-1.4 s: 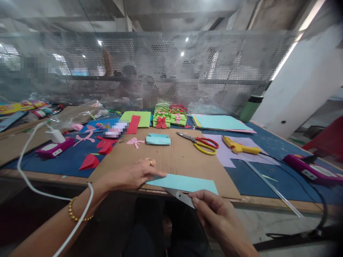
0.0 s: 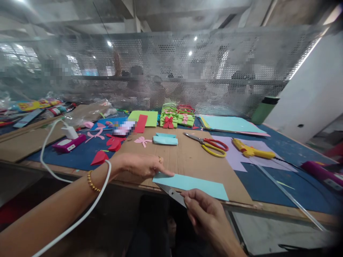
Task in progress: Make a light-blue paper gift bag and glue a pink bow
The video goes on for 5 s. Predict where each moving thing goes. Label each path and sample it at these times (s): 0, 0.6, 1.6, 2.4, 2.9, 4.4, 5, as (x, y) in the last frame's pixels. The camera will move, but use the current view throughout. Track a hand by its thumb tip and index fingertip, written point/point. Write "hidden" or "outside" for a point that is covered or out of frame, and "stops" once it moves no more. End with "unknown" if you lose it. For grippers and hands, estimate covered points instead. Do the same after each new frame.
small metal knife: (176, 196) (238, 169) (208, 133) (200, 134) stops
light-blue paper strip: (191, 186) (189, 187) (188, 187) (187, 175) (174, 146) (183, 166) (184, 172)
light-blue paper strip: hidden hidden hidden hidden (172, 140) (163, 132) (163, 132)
left hand: (154, 172)/(174, 178) (157, 181)/(172, 176) (160, 186)/(170, 180) (167, 164)/(167, 170) (162, 143)/(158, 143) (166, 162)/(166, 168) (169, 176)/(168, 174)
right hand: (182, 193)/(180, 200) (257, 182)/(242, 174) (205, 136)/(205, 131) (213, 178)/(205, 180) (189, 143)/(192, 146) (204, 169)/(198, 173) (205, 178)/(203, 185)

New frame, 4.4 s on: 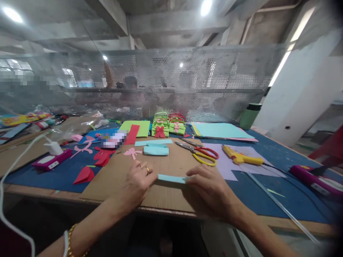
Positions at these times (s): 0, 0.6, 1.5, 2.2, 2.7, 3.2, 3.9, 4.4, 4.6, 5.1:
light-blue paper strip: (171, 178) (173, 185) (175, 184) stops
left hand: (154, 174)/(155, 181) (157, 190)/(157, 188) (165, 184)/(165, 191) (160, 178)/(160, 182) (162, 177)/(159, 182) (158, 177)/(158, 180) (174, 200)/(179, 188) (174, 201)/(182, 186) (174, 203)/(179, 186) (170, 197)/(165, 180)
right hand: (192, 180)/(187, 185) (194, 190)/(193, 197) (194, 190)/(195, 199) (193, 185)/(194, 191) (192, 182)/(194, 189) (201, 185)/(198, 188) (204, 186)/(204, 189) (186, 219)/(185, 192) (189, 217)/(187, 192) (175, 214)/(179, 188)

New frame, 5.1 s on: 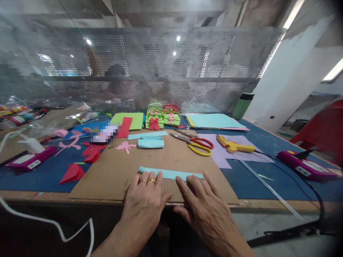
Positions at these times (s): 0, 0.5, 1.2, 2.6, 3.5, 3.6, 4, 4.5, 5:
left hand: (168, 189)/(162, 173) (161, 189)/(151, 172) (158, 174)/(159, 176) (159, 169)/(159, 178) (158, 166)/(157, 170) (158, 166)/(158, 170) (153, 167)/(157, 170) (177, 190)/(180, 173) (177, 190)/(181, 173)
right hand: (173, 205)/(177, 180) (175, 203)/(178, 179) (189, 178)/(188, 188) (180, 177)/(181, 184) (182, 169)/(184, 174) (182, 169)/(184, 174) (189, 169)/(186, 173) (200, 169)/(193, 172) (180, 205)/(185, 176)

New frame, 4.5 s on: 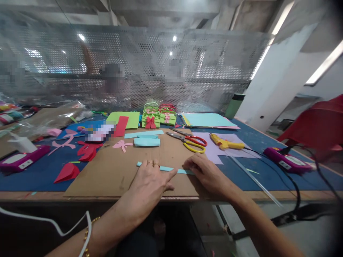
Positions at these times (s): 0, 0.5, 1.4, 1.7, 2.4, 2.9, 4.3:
left hand: (172, 185)/(176, 169) (172, 185)/(176, 169) (167, 181)/(156, 167) (158, 181)/(145, 164) (151, 180)/(152, 166) stops
right hand: (194, 165)/(188, 168) (175, 199)/(180, 172) (162, 197)/(167, 170) (163, 196)/(165, 169) (148, 204)/(157, 168) (183, 187)/(191, 160) (185, 164)/(183, 166)

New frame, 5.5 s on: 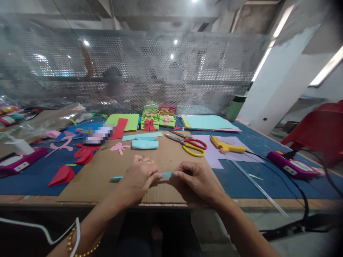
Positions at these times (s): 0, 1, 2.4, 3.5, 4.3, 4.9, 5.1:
light-blue paper strip: (163, 176) (171, 170) (168, 175) (153, 167) (161, 138) (177, 159) (178, 163)
left hand: (160, 173)/(156, 183) (169, 173)/(168, 181) (165, 174)/(159, 184) (135, 156)/(134, 162) (159, 137)/(160, 129) (159, 134)/(157, 136) (159, 135)/(157, 138)
right hand: (174, 173)/(177, 180) (174, 172)/(178, 180) (168, 177)/(174, 186) (172, 173)/(176, 184) (167, 137)/(167, 144) (158, 135)/(164, 144) (157, 133)/(162, 142)

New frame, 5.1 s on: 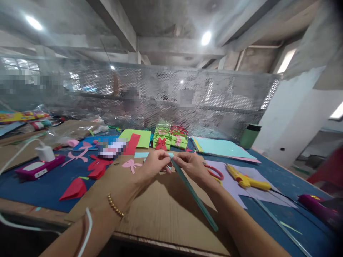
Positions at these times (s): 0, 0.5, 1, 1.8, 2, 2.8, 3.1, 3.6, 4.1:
light-blue paper strip: (194, 194) (196, 200) (196, 199) (197, 196) (196, 194) (170, 163) (174, 164) (173, 188) (173, 188)
left hand: (174, 159)/(171, 161) (171, 162)/(170, 166) (173, 161)/(169, 167) (178, 160)/(168, 168) (176, 158)/(168, 166) (163, 149)/(154, 155) (164, 152)/(156, 160) (156, 183)/(154, 184) (157, 195)/(158, 194)
right hand: (173, 157)/(176, 167) (170, 162)/(178, 169) (169, 163)/(177, 170) (170, 166)/(175, 172) (169, 165)/(176, 171) (176, 169)/(184, 176) (182, 168)/(193, 177) (191, 188)/(194, 192) (193, 181)/(195, 188)

